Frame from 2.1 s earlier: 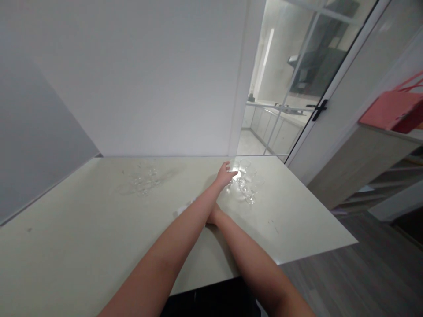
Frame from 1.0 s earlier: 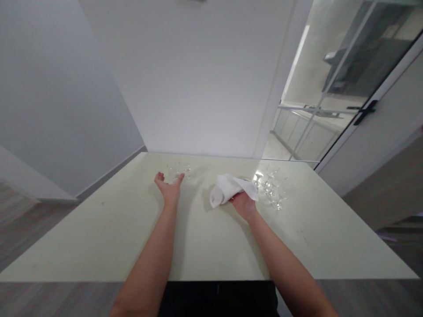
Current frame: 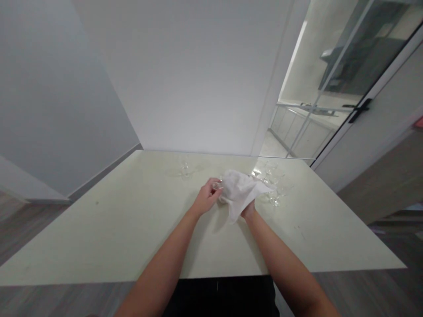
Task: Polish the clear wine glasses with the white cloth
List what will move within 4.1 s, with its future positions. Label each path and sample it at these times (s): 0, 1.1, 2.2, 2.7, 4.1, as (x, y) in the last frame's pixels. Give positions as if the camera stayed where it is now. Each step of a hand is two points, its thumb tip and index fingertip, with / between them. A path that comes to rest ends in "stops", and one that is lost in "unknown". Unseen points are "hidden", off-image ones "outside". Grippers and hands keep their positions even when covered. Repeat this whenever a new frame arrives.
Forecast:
white cloth: (240, 192) (230, 199) (232, 195) (229, 201) (227, 196)
clear wine glass: (223, 188) (227, 198) (227, 189) (226, 189) (223, 195)
left hand: (221, 190)/(220, 183) (229, 197)/(228, 202) (225, 189)/(223, 188) (217, 183)/(217, 187) (216, 183)/(215, 191)
right hand: (249, 181)/(231, 180) (234, 184)/(235, 182) (242, 180)/(237, 180) (235, 184)/(232, 184) (223, 195)/(230, 184)

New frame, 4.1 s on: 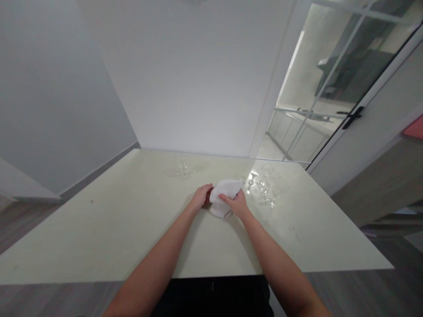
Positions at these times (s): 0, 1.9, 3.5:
right hand: (220, 196)/(227, 186) (229, 187)/(232, 187) unknown

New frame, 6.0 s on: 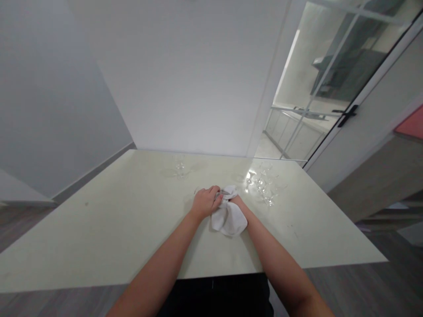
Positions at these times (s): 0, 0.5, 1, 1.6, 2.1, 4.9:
white cloth: (229, 215) (227, 209) (226, 203) (220, 214) (220, 216) (215, 221)
clear wine glass: (219, 197) (219, 197) (210, 186) (207, 183) hidden hidden
left hand: (222, 195)/(219, 194) (221, 194)/(219, 194) (212, 185)/(209, 184) (213, 186)/(211, 180) unknown

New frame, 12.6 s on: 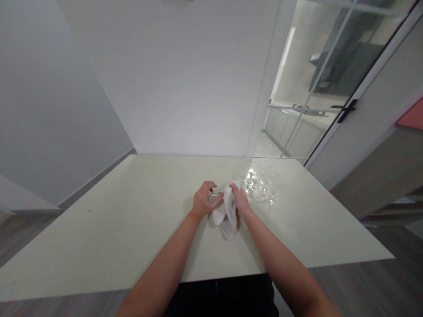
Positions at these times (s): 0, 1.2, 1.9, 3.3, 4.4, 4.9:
left hand: (221, 195)/(216, 189) (218, 191)/(216, 194) (210, 182)/(207, 192) (206, 184)/(206, 195) (207, 184)/(207, 196) (210, 185)/(207, 196)

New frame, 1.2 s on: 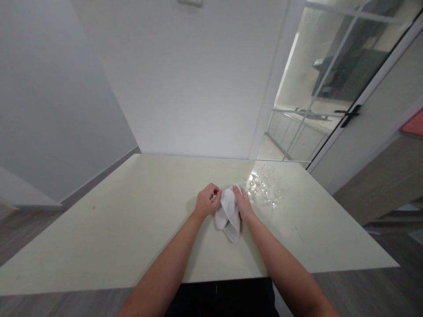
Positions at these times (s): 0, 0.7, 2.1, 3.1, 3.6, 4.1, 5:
white cloth: hidden (226, 217) (231, 211) (232, 208) (232, 208) (231, 208) (227, 213)
clear wine glass: (224, 198) (225, 196) (224, 201) (225, 204) (226, 203) (225, 205) (221, 206)
left hand: (221, 192)/(219, 195) (213, 184)/(210, 193) (210, 185)/(208, 196) (210, 185)/(209, 197) (213, 186)/(210, 197) (211, 185)/(210, 197) (208, 183)/(209, 195)

